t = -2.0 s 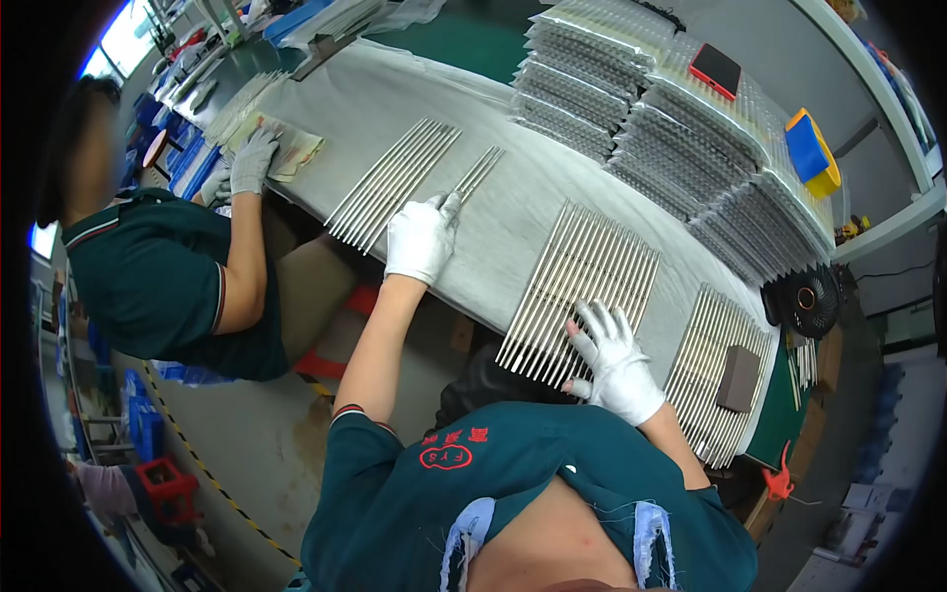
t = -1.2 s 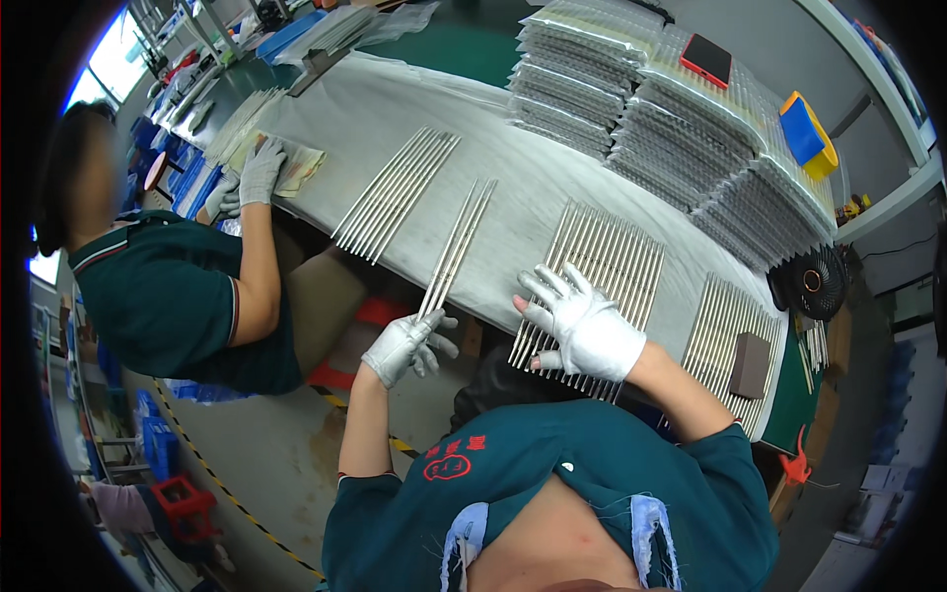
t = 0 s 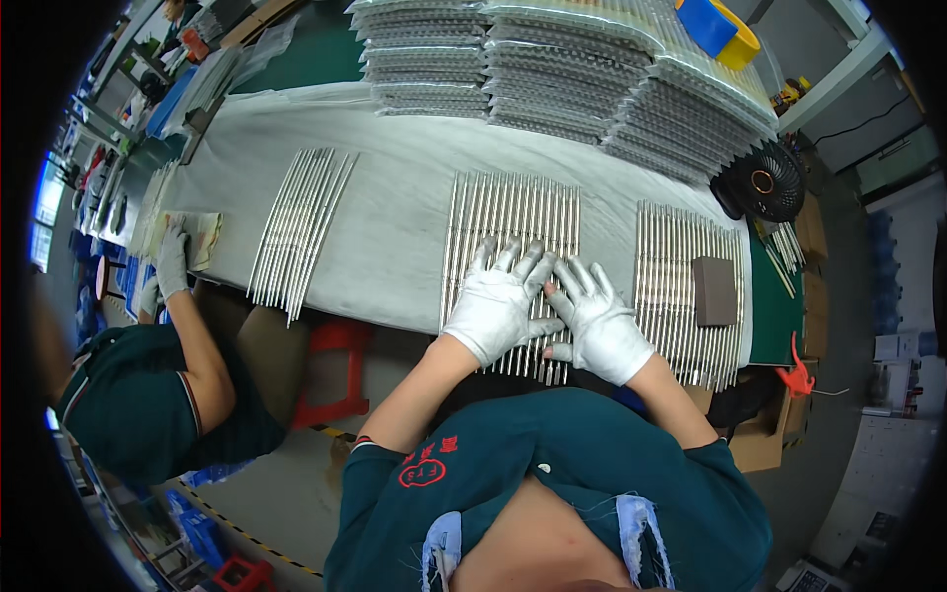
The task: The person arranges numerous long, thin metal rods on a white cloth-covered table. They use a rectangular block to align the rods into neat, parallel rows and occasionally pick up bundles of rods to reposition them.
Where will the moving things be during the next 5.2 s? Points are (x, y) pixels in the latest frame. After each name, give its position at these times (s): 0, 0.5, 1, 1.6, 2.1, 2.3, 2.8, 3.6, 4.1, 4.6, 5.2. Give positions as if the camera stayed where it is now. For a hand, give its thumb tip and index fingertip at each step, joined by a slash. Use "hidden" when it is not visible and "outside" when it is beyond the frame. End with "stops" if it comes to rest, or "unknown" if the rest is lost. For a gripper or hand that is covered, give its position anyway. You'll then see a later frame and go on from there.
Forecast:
large row of metal rods: (511, 274) (477, 270) (514, 272) (479, 269) (508, 272) (497, 269) (491, 269) (479, 267) (466, 267) (504, 268) (506, 268)
left hand: (557, 325)/(544, 252) (477, 312)/(467, 244) (556, 332)/(552, 264) (480, 316)/(468, 252) (531, 326)/(525, 264) (506, 323)/(499, 259) (487, 317)/(478, 254) (475, 316)/(459, 254) (453, 297)/(425, 234) (532, 343)/(521, 272) (495, 385)/(491, 310)
right hand: (542, 354)/(549, 280) (480, 353)/(471, 277) (552, 361)/(555, 287) (487, 356)/(480, 281) (546, 360)/(542, 288) (517, 356)/(509, 283) (520, 353)/(507, 283) (493, 349)/(478, 278) (456, 311)/(439, 251) (540, 206)/(522, 183) (477, 108)/(440, 130)

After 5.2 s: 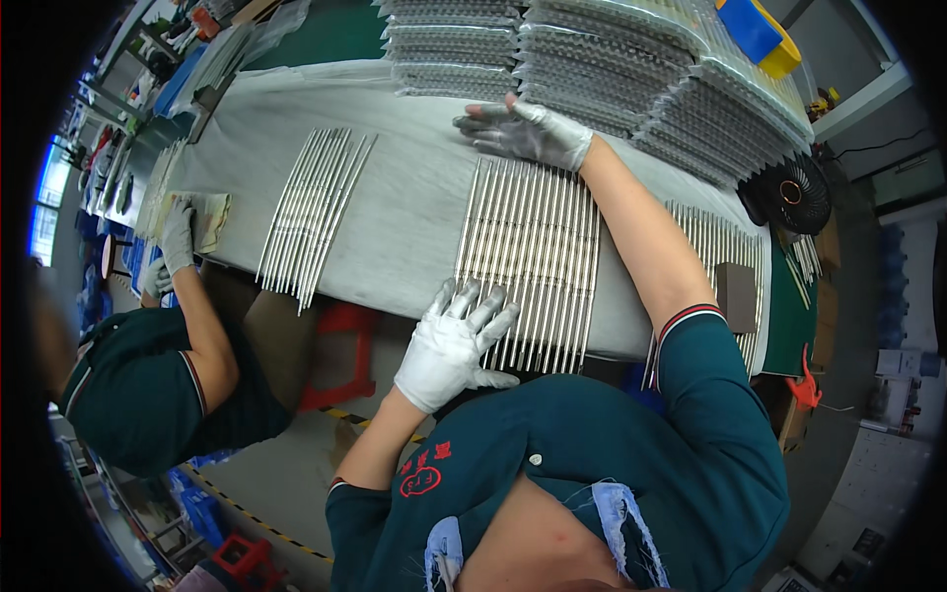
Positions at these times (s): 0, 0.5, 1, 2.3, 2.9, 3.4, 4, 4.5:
dark brown rectangular block: (737, 296) (737, 296) hidden (577, 198) (527, 168) (503, 154) (561, 152) (514, 161)
left hand: (512, 381)/(512, 304) (529, 385)/(534, 310) (493, 328)/(467, 250) (531, 291)/(496, 215) (535, 296)/(498, 215) unknown
right hand: (507, 93)/(464, 113) (593, 96)/(540, 112) (668, 267)/(681, 203) (598, 241)/(589, 186) (563, 196)/(525, 174) (540, 178)/(504, 158) (599, 183)/(562, 156) (548, 191)/(513, 166)

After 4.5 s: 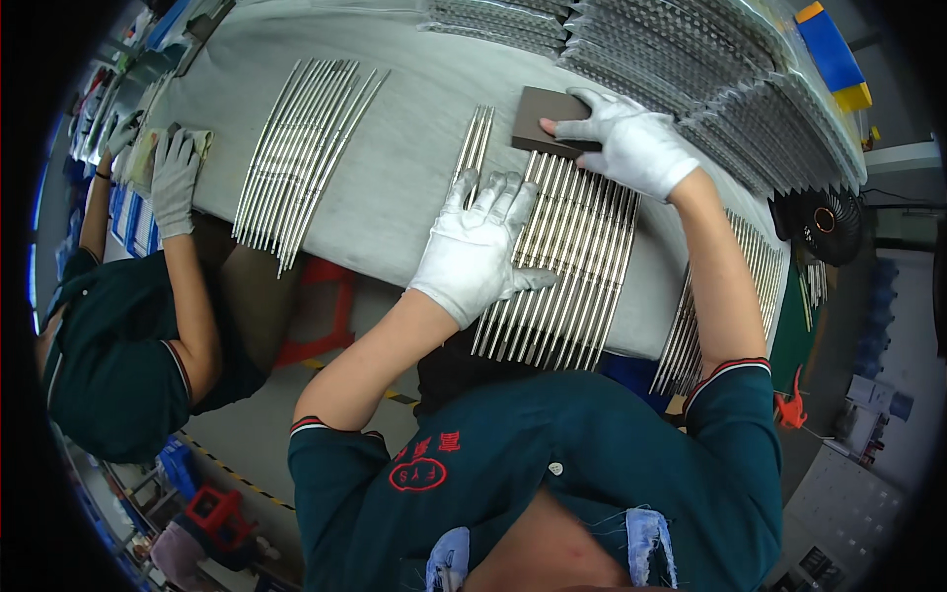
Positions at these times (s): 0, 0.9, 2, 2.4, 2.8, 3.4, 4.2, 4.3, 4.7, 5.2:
large row of metal rods: (562, 250) (560, 245) (513, 234) (534, 239) (549, 242) (541, 240) (518, 234) (518, 234) (526, 236) (526, 235)
dark brown rectangular block: (555, 123) (723, 235) (753, 282) stops
left hand: (551, 276)/(522, 182) (573, 322)/(583, 236) (496, 255)/(472, 172) (532, 292)/(524, 201) (554, 309)/(550, 218) (546, 327)/(540, 229) (504, 314)/(486, 216) (505, 314)/(487, 216) unknown
right hand: (581, 162)/(545, 127) (715, 280)/(721, 228) (522, 329)/(512, 238) (544, 330)/(533, 244) (566, 335)/(556, 255) (557, 351)/(543, 273) (513, 351)/(492, 267) (514, 353)/(495, 264) (550, 362)/(537, 272) (537, 364)/(521, 278)

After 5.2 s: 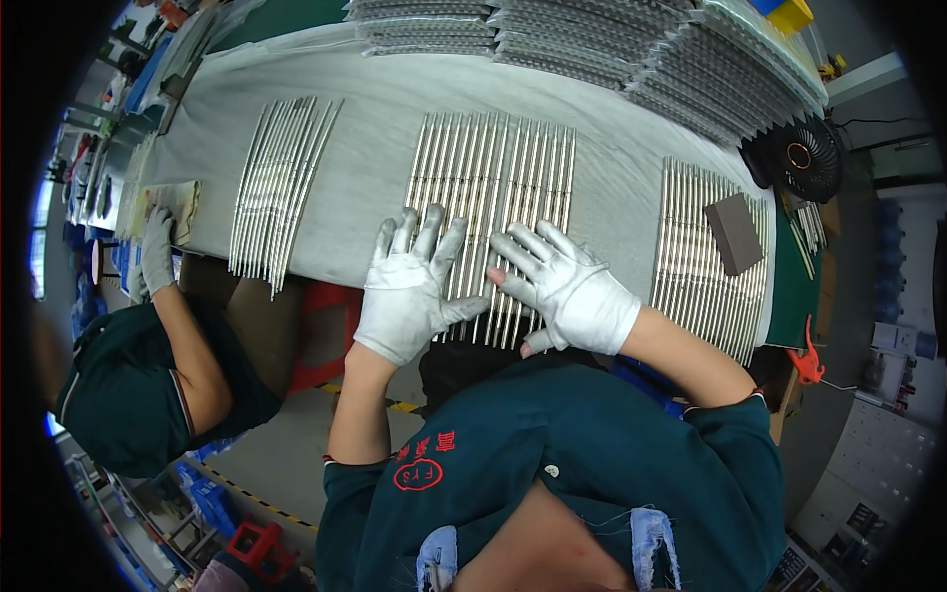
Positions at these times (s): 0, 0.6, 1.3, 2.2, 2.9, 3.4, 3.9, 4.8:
large row of metal rods: (490, 228) (502, 230) (529, 232) stops
dark brown rectangular block: (734, 234) (734, 234) (734, 234) (734, 234) (732, 229) (731, 225) (501, 206) (584, 202)
left hand: (485, 302)/(456, 216) (485, 302)/(458, 215) (468, 276)/(425, 194) (496, 363)/(498, 268) (504, 346)/(516, 281) (511, 359)/(513, 297) (522, 374)/(526, 317) (524, 365)/(521, 310)
right hand: (523, 352)/(492, 270) (568, 356)/(552, 270) unknown

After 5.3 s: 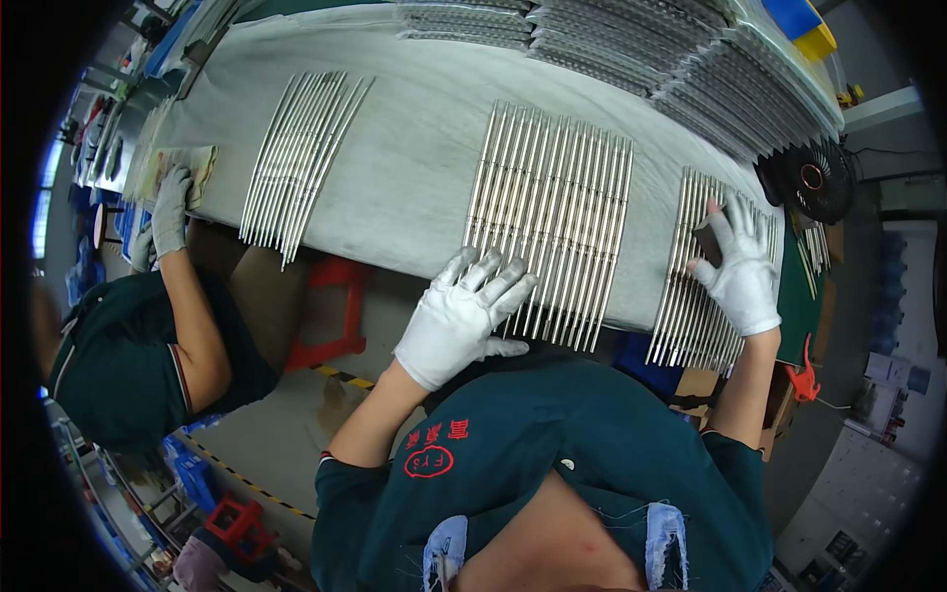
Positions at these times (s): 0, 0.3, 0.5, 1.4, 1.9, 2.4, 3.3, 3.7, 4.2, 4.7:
large row of metal rods: (546, 223) (549, 223) (546, 222) (496, 214) (508, 214) (500, 212) stops
dark brown rectangular block: (713, 246) (734, 245) (734, 245) (734, 245) (734, 245) (734, 245) (734, 245) (731, 241) (729, 237) (671, 227)
left hand: (519, 352)/(529, 275) (531, 353)/(532, 265) (537, 341)/(528, 245) (520, 351)/(527, 271) (565, 361)/(608, 318) (529, 353)/(551, 292) (551, 353)/(580, 299) (541, 349)/(562, 292) (558, 355)/(586, 294) (535, 327)/(552, 278)
right hand: (687, 268)/(708, 202) (569, 345)/(562, 251) (550, 351)/(539, 261) (515, 144)/(519, 89) (579, 154)/(582, 107) (552, 141)/(560, 84) (560, 166)/(574, 105) (622, 180)/(644, 109) (708, 260)/(748, 214) (673, 243)/(698, 207)

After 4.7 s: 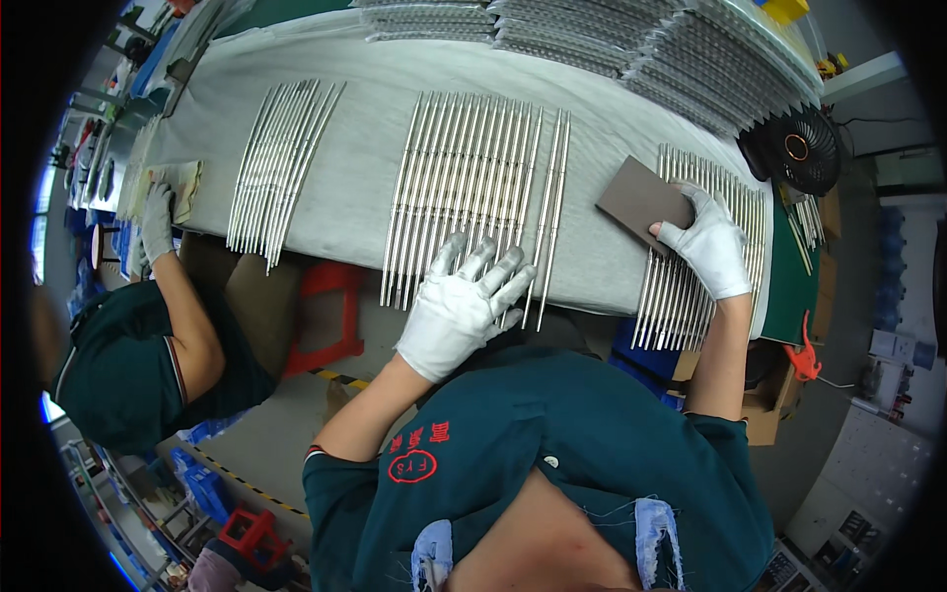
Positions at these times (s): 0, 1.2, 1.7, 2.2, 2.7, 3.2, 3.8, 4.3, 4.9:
dark brown rectangular block: (645, 204) (523, 176) (569, 178) (568, 182) (551, 178) (568, 178) (524, 180) (580, 177) (686, 190)
left hand: (516, 316)/(530, 265) (528, 356)/(536, 305) (530, 354)/(533, 303) (530, 354)/(535, 302) (531, 354)/(532, 299) (528, 355)/(532, 302) (528, 354)/(533, 301) (530, 351)/(531, 296) (516, 356)/(527, 280)
right hand: (655, 223)/(681, 185) (581, 205)/(547, 155) (607, 203)/(576, 153) (609, 209)/(584, 160) (601, 207)/(578, 157) (595, 202)/(569, 153) (575, 211)/(541, 164) (619, 199)/(608, 143) (593, 273)/(593, 213)

